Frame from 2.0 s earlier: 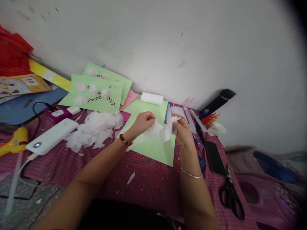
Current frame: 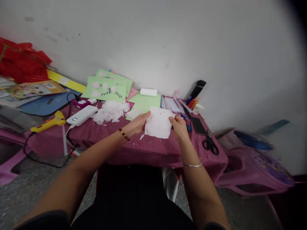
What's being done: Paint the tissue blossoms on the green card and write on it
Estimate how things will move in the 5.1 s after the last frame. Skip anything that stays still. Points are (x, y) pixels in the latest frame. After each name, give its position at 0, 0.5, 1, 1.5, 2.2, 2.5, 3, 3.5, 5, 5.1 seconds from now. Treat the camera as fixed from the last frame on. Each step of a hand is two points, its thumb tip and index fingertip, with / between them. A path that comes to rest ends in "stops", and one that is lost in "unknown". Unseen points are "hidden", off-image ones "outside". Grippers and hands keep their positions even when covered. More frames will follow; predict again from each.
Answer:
white tissue sheet with red specks: (159, 123) (154, 124) (155, 124) (152, 121) (162, 107) (162, 106) (160, 118) (149, 121) (155, 121) (157, 121)
left hand: (153, 116)/(155, 121) (143, 130)/(141, 130) (152, 118)/(151, 122) (147, 114)/(146, 115) (158, 105)/(161, 100) (158, 102)/(159, 101) (160, 117)/(164, 107) (153, 113)/(151, 117) (158, 113)/(158, 116) (158, 114)/(158, 117)
right hand: (169, 117)/(169, 119) (164, 118)/(165, 120) (159, 118)/(158, 119) (159, 114)/(161, 118) (167, 105)/(163, 106) (163, 108)/(163, 105) (159, 112)/(160, 117) (161, 111)/(161, 114) (161, 112)/(160, 114) (163, 111)/(163, 112)

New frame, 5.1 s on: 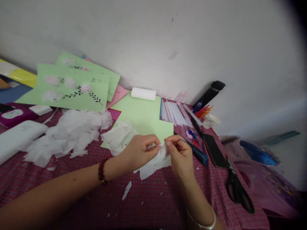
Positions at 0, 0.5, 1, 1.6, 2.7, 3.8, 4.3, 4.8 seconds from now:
white tissue sheet with red specks: (156, 163) (151, 161) (150, 159) (146, 146) (136, 177) (139, 169) stops
thin wooden-handled paintbrush: (191, 177) (191, 177) (191, 177) (191, 177) (198, 169) (178, 144) (178, 144) (175, 150)
left hand: (158, 147)/(158, 151) (155, 145)/(154, 147) (158, 150)/(156, 154) (150, 133)/(148, 133) (155, 146)/(154, 148) (148, 148)/(149, 150) (148, 150)/(149, 149) (145, 150)/(146, 152)
right hand: (167, 141)/(167, 143) (168, 139)/(165, 150) (166, 139)/(161, 148) (179, 144)/(176, 144) (189, 149)/(192, 147) (167, 141)/(160, 144) (168, 141)/(160, 145) (162, 149)/(157, 151)

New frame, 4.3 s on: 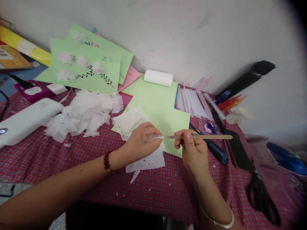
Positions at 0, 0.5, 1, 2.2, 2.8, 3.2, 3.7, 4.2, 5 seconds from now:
white tissue sheet with red specks: (149, 159) (148, 159) (147, 159) (146, 162) (145, 162) (148, 165) stops
thin wooden-handled paintbrush: (199, 137) (194, 143) (209, 137) (192, 144) (193, 147) (194, 146) (193, 142) (195, 139) (195, 139)
left hand: (160, 139)/(161, 139) (157, 139)/(157, 141) (154, 137)/(154, 140) (157, 141)/(154, 148) (155, 141)/(157, 146) (161, 142)/(161, 146) (158, 142)/(158, 147) (158, 147)/(158, 150) (157, 148)/(156, 150)
right hand: (185, 132)/(175, 135) (177, 140)/(171, 142) (197, 130)/(189, 133) (177, 140)/(172, 143) (177, 142)/(172, 143) (179, 141)/(174, 143) (181, 137)/(175, 140) (178, 138)/(174, 142) (184, 135)/(179, 139)

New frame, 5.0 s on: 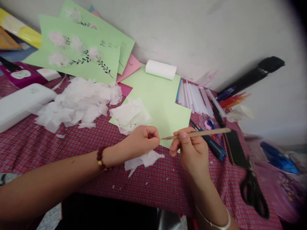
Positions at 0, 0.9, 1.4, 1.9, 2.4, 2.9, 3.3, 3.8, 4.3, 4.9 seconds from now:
white tissue sheet with red specks: (144, 160) (145, 156) (146, 156) (146, 156) (158, 141) (160, 139) (145, 168) (147, 164) (144, 169) (142, 165)
thin wooden-handled paintbrush: (197, 134) (173, 134) (172, 134) (177, 134) (215, 126) (209, 127) (187, 132) (181, 131) (172, 133) (176, 131)
left hand: (156, 143)/(155, 145) (158, 131)/(154, 137) (158, 130)/(159, 136) (159, 129)/(158, 136) (147, 132)/(153, 131) (156, 124)/(155, 126) (163, 139)/(167, 140) (158, 140)/(163, 132) (154, 142)/(166, 131) (164, 141)/(159, 143)
right hand: (186, 130)/(180, 134) (158, 146)/(159, 148) (160, 145)/(160, 150) (160, 145)/(164, 150) (188, 132)/(191, 137) (189, 141)/(189, 145) (181, 142)/(171, 145) (166, 141)/(169, 146) (160, 142)/(163, 144) (162, 142)/(165, 144)

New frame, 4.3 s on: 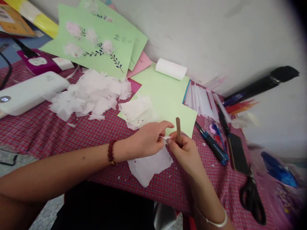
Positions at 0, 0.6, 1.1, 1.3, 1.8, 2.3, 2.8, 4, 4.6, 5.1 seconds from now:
white tissue sheet with red specks: (150, 164) (148, 160) (148, 161) (147, 163) (155, 155) (182, 126) (165, 160) (166, 151) (161, 148) (163, 150)
thin wooden-handled paintbrush: (179, 132) (184, 130) (187, 129) (182, 132) (202, 127) (232, 125) (192, 126) (195, 127) (191, 127) (192, 127)
left hand: (161, 139)/(173, 129) (171, 139)/(166, 140) (171, 142)/(165, 145) (170, 144)/(163, 145) (166, 145)/(166, 143) (167, 124)/(162, 121) (169, 138)/(168, 139) (167, 143)/(160, 139) (160, 137)/(168, 132) (165, 140)/(167, 141)
right hand: (166, 140)/(169, 142) (169, 140)/(172, 142) (173, 138)/(172, 143) (172, 140)/(171, 148) (184, 136)/(184, 140) (211, 133)/(211, 139) (181, 136)/(178, 135) (179, 135)/(181, 135) (175, 137)/(177, 137) (175, 138)/(177, 141)

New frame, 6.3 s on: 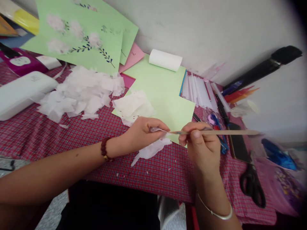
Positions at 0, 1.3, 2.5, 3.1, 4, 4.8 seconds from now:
thin wooden-handled paintbrush: (214, 132) (211, 133) (212, 132) (210, 133) (205, 133) (218, 130)
left hand: (163, 133)/(168, 134) (164, 133)/(168, 136) (164, 134)/(169, 135) (163, 134)/(169, 135) (162, 134)/(167, 137) (166, 125)/(167, 132)
right hand: (193, 131)/(186, 131) (188, 131)/(181, 131) (191, 129)/(184, 130) (187, 131)/(181, 131) (184, 131)/(178, 129) (196, 126)/(187, 129)

